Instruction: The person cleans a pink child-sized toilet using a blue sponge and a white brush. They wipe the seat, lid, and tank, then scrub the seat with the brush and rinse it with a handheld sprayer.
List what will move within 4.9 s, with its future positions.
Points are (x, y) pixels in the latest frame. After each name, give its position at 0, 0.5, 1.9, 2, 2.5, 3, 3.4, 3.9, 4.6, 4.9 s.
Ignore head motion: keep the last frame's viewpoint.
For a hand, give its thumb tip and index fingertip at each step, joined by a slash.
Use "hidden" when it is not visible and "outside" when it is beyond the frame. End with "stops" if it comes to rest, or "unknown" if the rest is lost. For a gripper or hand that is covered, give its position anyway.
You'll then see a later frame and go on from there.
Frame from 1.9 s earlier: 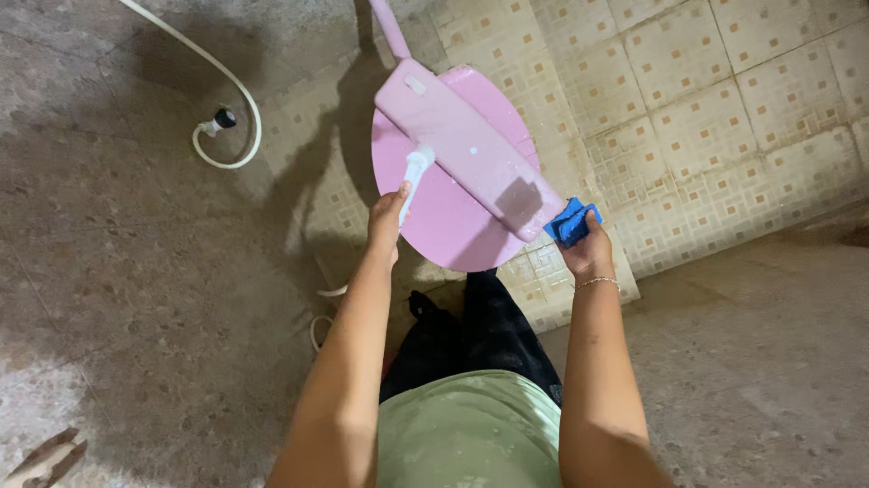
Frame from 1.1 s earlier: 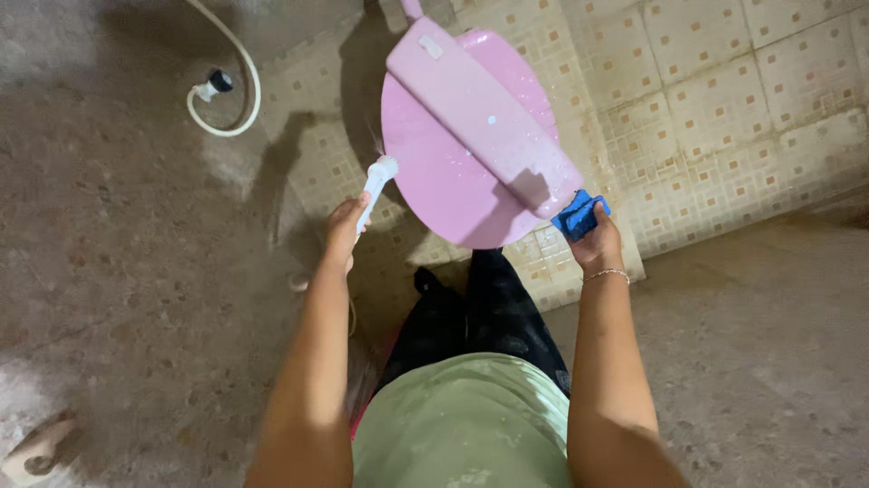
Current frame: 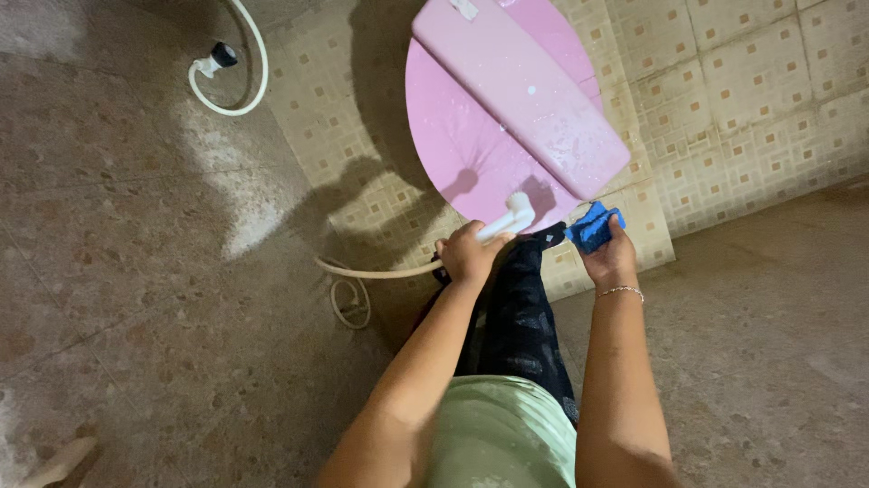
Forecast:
white handheld sprayer: (509, 220) (479, 189) (531, 118) (531, 122) (519, 159) (412, 149) (264, 185) (32, 385) outside (9, 407)
blue sponge: (593, 228) (593, 234) (604, 238) (602, 236) (602, 237) (574, 230) (447, 204) (299, 268) (294, 277) (286, 272)
left hand: (510, 238)/(486, 232) (484, 207)/(465, 209) (516, 143)/(510, 155) (517, 148)/(511, 160) (505, 174)/(496, 188) (385, 155)/(402, 159) (272, 227)/(244, 197) (44, 419)/(27, 401) (8, 439)/outside (25, 434)/outside
right hand: (616, 218)/(598, 208) (617, 225)/(599, 215) (628, 230)/(612, 221) (628, 228)/(612, 219) (627, 230)/(610, 218) (600, 217)/(581, 208) (458, 193)/(442, 182) (291, 255)/(289, 240) (274, 269)/(277, 253) (267, 266)/(272, 249)

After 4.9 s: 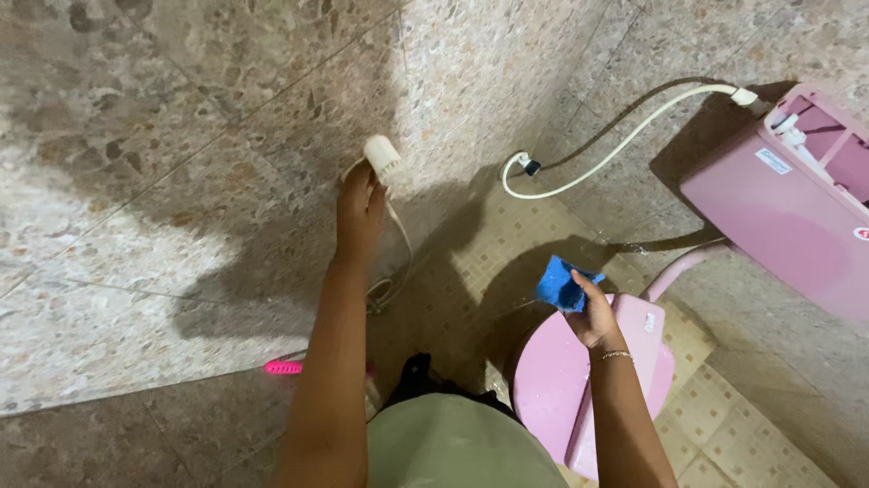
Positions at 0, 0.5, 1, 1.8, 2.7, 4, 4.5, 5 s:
white handheld sprayer: (382, 161) (361, 146) (357, 149) (354, 161) hidden hidden hidden hidden
blue sponge: (563, 285) (513, 257) (510, 253) (516, 259) outside outside outside outside
left hand: (382, 183)/(377, 158) (367, 162)/(363, 139) (361, 166)/(357, 140) (413, 221)/(398, 210) (627, 352)/(633, 338) (621, 403)/(625, 392) (638, 398)/(642, 394) (779, 435)/(772, 430)
right hand: (575, 273)/(565, 267) (528, 244)/(516, 240) (524, 241)/(510, 236) (533, 248)/(519, 240) outside outside outside outside

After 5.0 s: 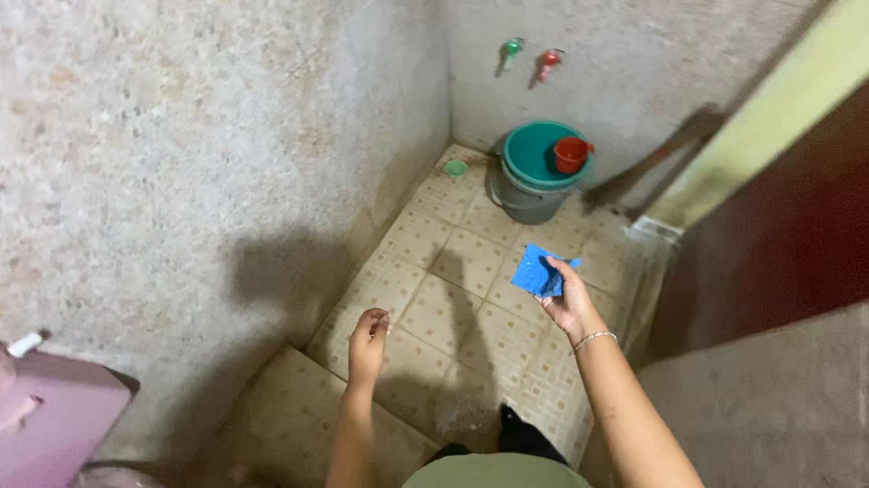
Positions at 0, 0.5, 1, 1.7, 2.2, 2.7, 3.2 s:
blue sponge: (540, 271) (543, 118) (454, 71) (363, 114) (362, 222) (389, 273) (397, 324)
left hand: (385, 320)/(385, 316) (418, 219)/(418, 223) (353, 185)/(355, 188) (371, 285)/(370, 282) (480, 348)/(479, 349) (471, 440)/(473, 441) (429, 462)/(445, 463)
right hand: (552, 259)/(545, 258) (552, 100)/(542, 103) (460, 46)/(456, 53) (351, 95)/(348, 108) (342, 212)/(343, 225) (372, 269)/(375, 278) (384, 324)/(385, 328)

